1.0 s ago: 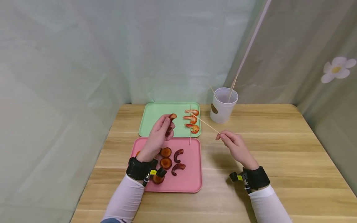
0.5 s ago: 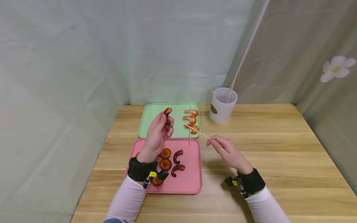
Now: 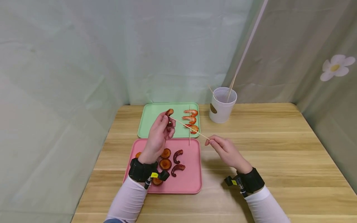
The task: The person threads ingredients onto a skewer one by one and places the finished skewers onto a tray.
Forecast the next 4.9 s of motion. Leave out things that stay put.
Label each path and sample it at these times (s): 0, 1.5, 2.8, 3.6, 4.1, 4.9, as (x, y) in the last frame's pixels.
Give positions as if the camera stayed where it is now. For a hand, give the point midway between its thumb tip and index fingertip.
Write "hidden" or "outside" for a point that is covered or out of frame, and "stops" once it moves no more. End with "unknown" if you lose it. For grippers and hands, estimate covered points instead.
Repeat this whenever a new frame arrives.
wooden skewer: (191, 128) (185, 130) (199, 124) (199, 118) stops
dark red octopus tentacle: (168, 115) (198, 137) (206, 132) (210, 129) stops
dark red octopus tentacle: (177, 167) (177, 167) (177, 167) (177, 167) (180, 166) (182, 155)
left hand: (163, 115) (194, 138) (184, 141) (178, 161) (176, 167) (177, 158)
right hand: (202, 144) (199, 146) (208, 140) (212, 137) stops

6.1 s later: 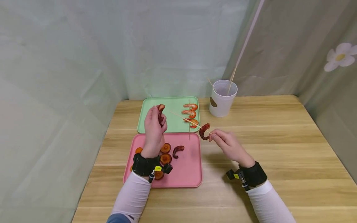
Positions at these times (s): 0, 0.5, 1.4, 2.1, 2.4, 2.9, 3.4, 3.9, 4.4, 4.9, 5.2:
dark red octopus tentacle: (160, 111) (164, 114) (173, 116) (191, 123) (191, 123) (192, 122) (194, 122) stops
left hand: (153, 107) (157, 108) (165, 112) (188, 121) (187, 121) (187, 121) (181, 121) (173, 133) (173, 146) (174, 151) (174, 151)

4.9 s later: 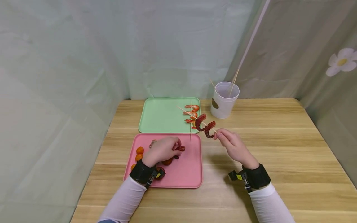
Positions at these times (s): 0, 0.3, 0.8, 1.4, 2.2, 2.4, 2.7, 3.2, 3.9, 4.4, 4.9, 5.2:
wooden skewer: (197, 119) (197, 120) (196, 121) (197, 120) (197, 121) (194, 122) (188, 126) (188, 128) (188, 129) (186, 132) stops
dark red octopus tentacle: (207, 129) (207, 129) (206, 130) (207, 129) (207, 130) (205, 131) (201, 134) (199, 136) stops
dark red octopus tentacle: (198, 121) (198, 121) (197, 123) (197, 122) (197, 123) (195, 124) (191, 128) (189, 130) (189, 131) stops
dark red octopus tentacle: (180, 149) (179, 149) (180, 149) (181, 142) (169, 120) (162, 118) (160, 117) (164, 117) (165, 119) (172, 125) stops
left hand: (175, 151) (175, 152) (174, 151) (176, 144) (165, 121) (157, 117) (155, 116) (160, 118) (162, 122) (170, 129) stops

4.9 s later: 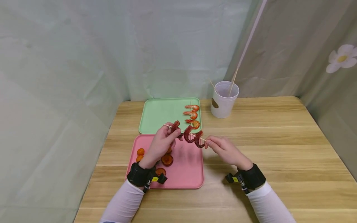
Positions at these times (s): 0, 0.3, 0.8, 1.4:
wooden skewer: (186, 133) (186, 132) (187, 122) (176, 119)
dark red octopus tentacle: (197, 139) (197, 138) (192, 127) (175, 122)
dark red octopus tentacle: (187, 133) (187, 132) (184, 120) (174, 116)
dark red octopus tentacle: (175, 127) (175, 126) (175, 112) (173, 109)
left hand: (173, 130) (172, 129) (163, 124) (158, 121)
right hand: (201, 146) (201, 145) (193, 135) (170, 128)

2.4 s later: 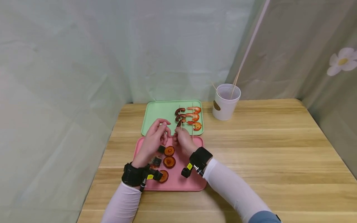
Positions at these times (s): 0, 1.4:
right hand: (169, 131) (179, 135)

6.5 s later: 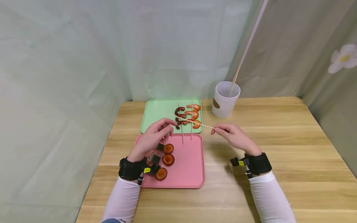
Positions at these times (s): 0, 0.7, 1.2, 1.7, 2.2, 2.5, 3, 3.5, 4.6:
wooden skewer: (192, 121) (198, 119) (198, 119) (198, 119) (199, 117) (200, 116) (201, 118) (196, 124) (194, 124)
round brown-orange mushroom: (161, 173) (163, 173) (162, 173) (164, 170) (172, 149) (174, 131) (171, 117) stops
left hand: (169, 127) (162, 173) (158, 176) (162, 173) (170, 152) (173, 133) (168, 114) stops

